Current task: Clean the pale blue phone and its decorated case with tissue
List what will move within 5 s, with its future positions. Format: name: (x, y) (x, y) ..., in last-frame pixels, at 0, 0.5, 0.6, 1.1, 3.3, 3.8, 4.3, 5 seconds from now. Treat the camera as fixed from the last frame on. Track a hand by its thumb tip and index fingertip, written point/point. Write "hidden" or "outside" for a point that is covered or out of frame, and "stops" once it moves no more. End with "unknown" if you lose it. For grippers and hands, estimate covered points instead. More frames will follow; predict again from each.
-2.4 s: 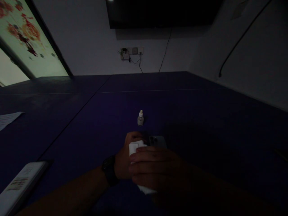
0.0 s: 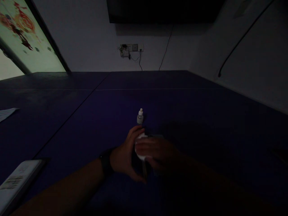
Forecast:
white tissue: (141, 148) (141, 151) (142, 159) (140, 156) (147, 144) (145, 183) (146, 143) (134, 168)
decorated phone case: (144, 161) (144, 163) (141, 153) (137, 149) (144, 160) (143, 162) (141, 164) (135, 154)
left hand: (141, 189)/(143, 129) (141, 189)/(142, 129) (140, 189)/(142, 129) (139, 186)/(137, 124) (147, 191)/(150, 139) unknown
right hand: (148, 160)/(136, 155) (147, 164)/(136, 160) (150, 174)/(139, 170) (147, 189)/(135, 171) (158, 159)/(140, 143) (159, 196)/(139, 180) (152, 154)/(141, 140) (135, 176)/(124, 162)

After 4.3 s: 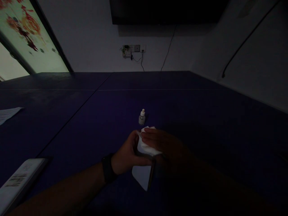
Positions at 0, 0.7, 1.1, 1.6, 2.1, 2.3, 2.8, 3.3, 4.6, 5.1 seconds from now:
white tissue: (148, 144) (136, 169) (139, 192) (137, 163) (158, 130) (163, 122) (160, 122) (158, 123) (170, 116) (167, 118)
decorated phone case: (143, 165) (137, 155) (138, 156) (138, 156) (135, 152) (138, 152) (128, 151) (128, 153) (125, 138) (125, 138)
pale blue phone: (159, 142) (159, 142) (159, 142) (159, 142) (159, 142) (159, 142) (159, 142) (159, 142) (170, 144) (146, 144)
left hand: (152, 167)/(148, 137) (132, 132)/(146, 142) (132, 132)/(147, 141) (130, 131)/(144, 137) (132, 130)/(141, 129) (140, 128)/(141, 128) (140, 135)/(132, 131) (144, 138)/(134, 128) (172, 143)/(161, 130) (132, 122)/(151, 129)
right hand: (154, 156)/(143, 141) (136, 178)/(125, 163) (137, 187)/(127, 178) (139, 174)/(131, 170) (162, 133)/(156, 129) (166, 122)/(161, 124) (163, 123)/(160, 127) (161, 124)/(160, 128) (173, 115)/(167, 118) (171, 117)/(167, 120)

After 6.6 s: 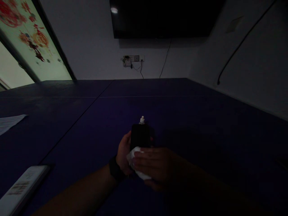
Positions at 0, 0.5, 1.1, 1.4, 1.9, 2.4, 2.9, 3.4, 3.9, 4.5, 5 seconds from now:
white tissue: (137, 161) (135, 163) (144, 145) (146, 148) (144, 150) (140, 141) (135, 163) (142, 140) (142, 139) (142, 136) (147, 130)
pale blue phone: (140, 143) (140, 143) (141, 149) (141, 149) (143, 151) (140, 149) (139, 144) (140, 149) (140, 150) (141, 150) (144, 154)
left hand: (133, 131)/(147, 137) (132, 130)/(148, 138) (134, 132)/(145, 138) (134, 132)/(145, 139) (136, 133)/(145, 143) (133, 131)/(146, 136) (133, 131)/(148, 139) (133, 132)/(147, 136) (134, 132)/(145, 137) (133, 133)/(144, 140) (133, 135)/(147, 138)
right hand: (145, 175)/(135, 163) (144, 168)/(135, 164) (146, 160)/(140, 154) (145, 164)/(147, 162) (145, 169)/(145, 162) (145, 188)/(134, 152) (146, 200)/(132, 160) (144, 180)/(135, 149) (143, 177)/(137, 145) (141, 172)/(137, 143) (142, 164)/(140, 136)

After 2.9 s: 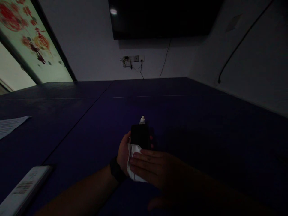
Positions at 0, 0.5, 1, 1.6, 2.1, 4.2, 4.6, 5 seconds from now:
white tissue: (136, 163) (143, 140) (143, 139) (143, 136) (147, 129) (148, 131) (147, 134) (143, 144)
pale blue phone: (140, 144) (141, 149) (141, 150) (141, 150) (145, 154) hidden hidden (144, 158)
right hand: (147, 199)/(133, 160) (145, 179)/(136, 149) (144, 176)/(137, 145) (142, 172)/(137, 143) (143, 163)/(141, 136) (150, 164)/(142, 137) (153, 168)/(144, 138) (153, 176)/(141, 146)

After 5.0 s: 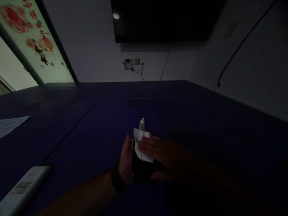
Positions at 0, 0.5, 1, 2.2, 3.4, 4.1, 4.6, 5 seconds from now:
white tissue: (143, 145) (150, 140) (147, 144) (148, 148) (145, 149) (144, 164) (150, 149) (150, 153)
pale blue phone: (144, 160) (144, 156) (145, 157) hidden (143, 154) (148, 152) (147, 152) (146, 154)
right hand: (152, 177)/(141, 147) (151, 170)/(142, 145) (151, 174)/(141, 147) (152, 174)/(144, 152) (150, 169)/(141, 154) (152, 185)/(141, 167) (155, 171)/(145, 157) (153, 177)/(145, 160)

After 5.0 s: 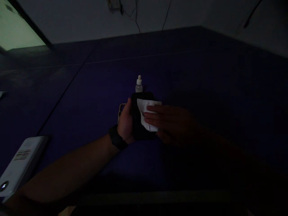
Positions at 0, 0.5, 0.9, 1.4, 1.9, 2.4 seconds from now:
white tissue: (148, 115) (145, 112) (146, 110) (143, 119) (140, 119) (151, 114)
right hand: (152, 136)/(142, 122) (149, 136)/(139, 116) (151, 130)/(141, 116) (149, 139)/(139, 125) (146, 140)/(136, 122) (151, 134)/(142, 121)

